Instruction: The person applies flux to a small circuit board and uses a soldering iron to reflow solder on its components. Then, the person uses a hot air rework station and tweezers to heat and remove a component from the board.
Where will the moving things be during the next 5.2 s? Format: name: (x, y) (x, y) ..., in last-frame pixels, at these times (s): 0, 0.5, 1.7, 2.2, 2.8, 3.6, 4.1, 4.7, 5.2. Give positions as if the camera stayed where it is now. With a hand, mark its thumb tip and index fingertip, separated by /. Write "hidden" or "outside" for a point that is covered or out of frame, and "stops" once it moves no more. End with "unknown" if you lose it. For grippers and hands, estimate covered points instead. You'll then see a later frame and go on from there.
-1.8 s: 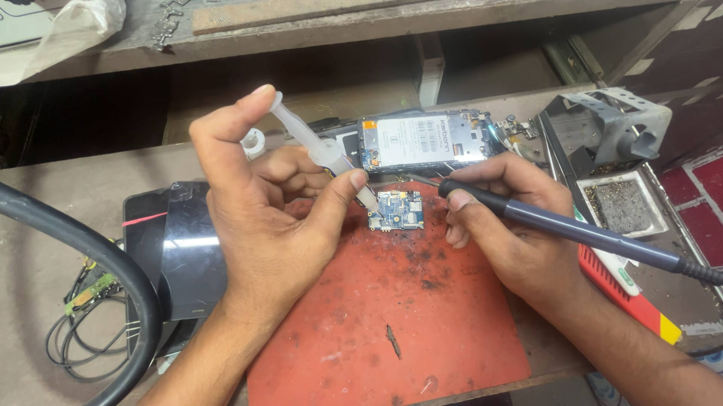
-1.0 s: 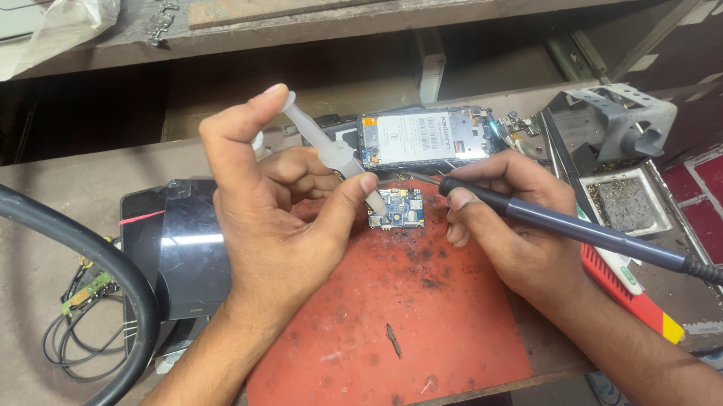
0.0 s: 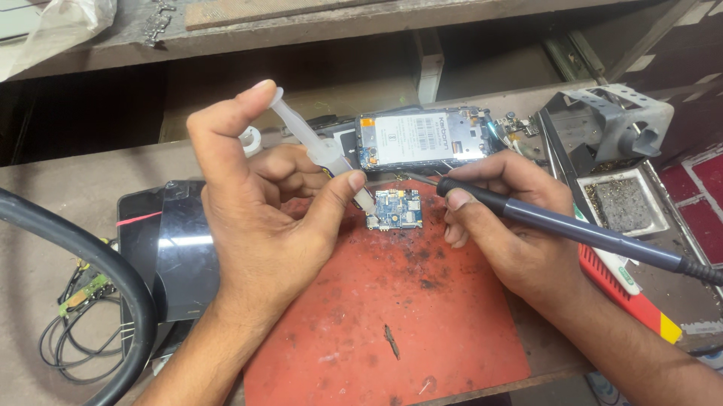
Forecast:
translucent flux syringe: (324, 152) (334, 155) (349, 166) (335, 162) stops
left hand: (344, 181)/(264, 111) (355, 175)/(280, 110) (368, 185)/(296, 114) (356, 178)/(281, 98) (351, 180)/(282, 106) (349, 178)/(275, 103) (353, 175)/(280, 99) (351, 184)/(283, 110) (354, 176)/(282, 102)

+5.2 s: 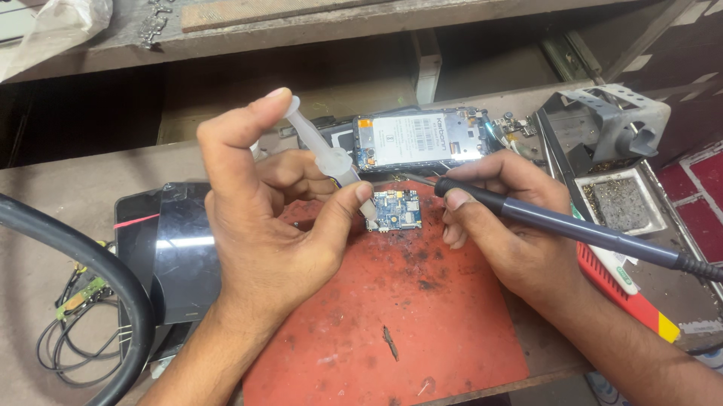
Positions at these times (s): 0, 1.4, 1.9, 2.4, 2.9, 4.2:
translucent flux syringe: (333, 161) (364, 178) (368, 179) (356, 174) (363, 172) (355, 169)
left hand: (353, 177)/(281, 103) (383, 196)/(311, 132) (385, 199)/(315, 139) (375, 194)/(297, 128) (380, 196)/(306, 129) (375, 189)/(297, 125)

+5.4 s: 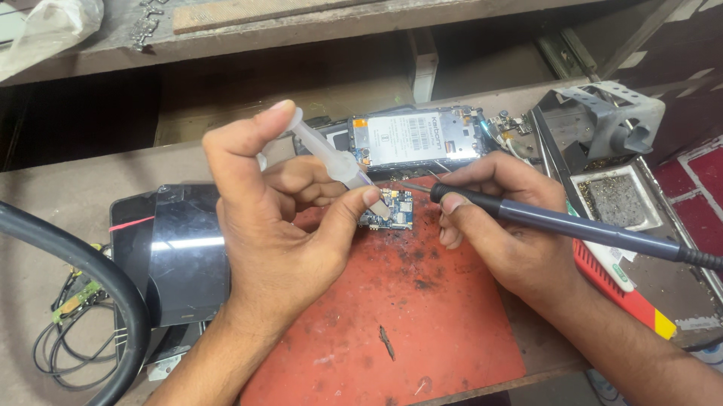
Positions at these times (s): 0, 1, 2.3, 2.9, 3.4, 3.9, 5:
translucent flux syringe: (341, 166) (363, 172) (303, 147) (349, 172) (344, 166) stops
left hand: (362, 186)/(281, 125) (377, 201)/(307, 134) (323, 176)/(231, 104) (370, 192)/(293, 120) (365, 189)/(282, 123) (362, 185)/(281, 133) (358, 191)/(280, 139)

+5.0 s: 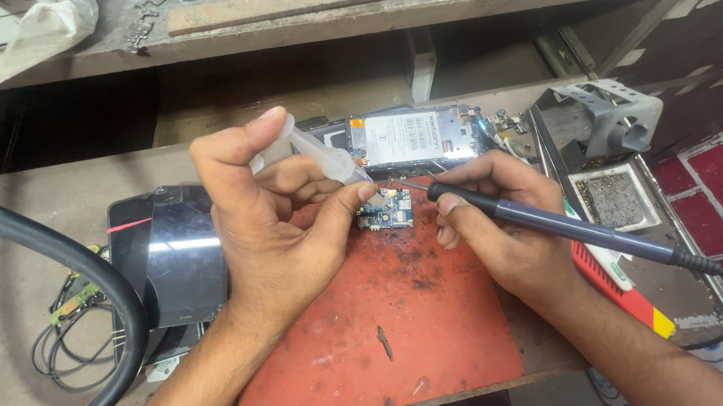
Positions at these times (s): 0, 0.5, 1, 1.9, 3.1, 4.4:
translucent flux syringe: (337, 164) (334, 160) (330, 157) (339, 162) (339, 160) (351, 161)
left hand: (353, 191)/(274, 140) (353, 184)/(272, 130) (349, 179)/(267, 133) (356, 189)/(276, 128) (359, 185)/(281, 134) (368, 185)/(290, 130)
right hand: (449, 201)/(444, 186) (449, 202)/(443, 187) (448, 201)/(443, 187) (450, 199)/(445, 186) (450, 197)/(446, 186) (459, 186)/(456, 174)

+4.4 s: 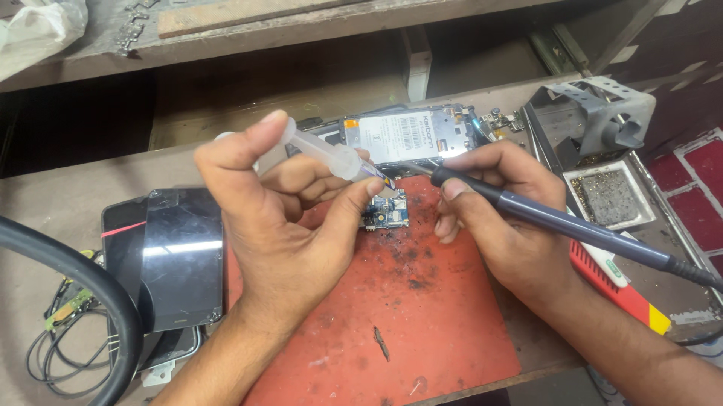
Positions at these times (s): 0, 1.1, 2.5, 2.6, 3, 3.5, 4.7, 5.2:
translucent flux syringe: (343, 162) (358, 165) (350, 157) (351, 157) (356, 158) (349, 157) (419, 169) hidden
blue-gray soldering iron: (539, 215) (540, 215) (548, 214) (547, 214) (548, 214) (549, 214) (692, 194) outside
left hand: (361, 186)/(281, 132) (372, 187)/(300, 141) (361, 180)/(290, 120) (365, 179)/(295, 127) (365, 181)/(301, 133) (359, 179)/(290, 127) (402, 184)/(424, 121) (508, 145)/(531, 146)
right hand: (453, 186)/(449, 173) (451, 186)/(447, 175) (462, 182)/(459, 169) (461, 183)/(457, 169) (460, 183)/(456, 171) (460, 184)/(455, 170) (645, 122)/(635, 112) outside

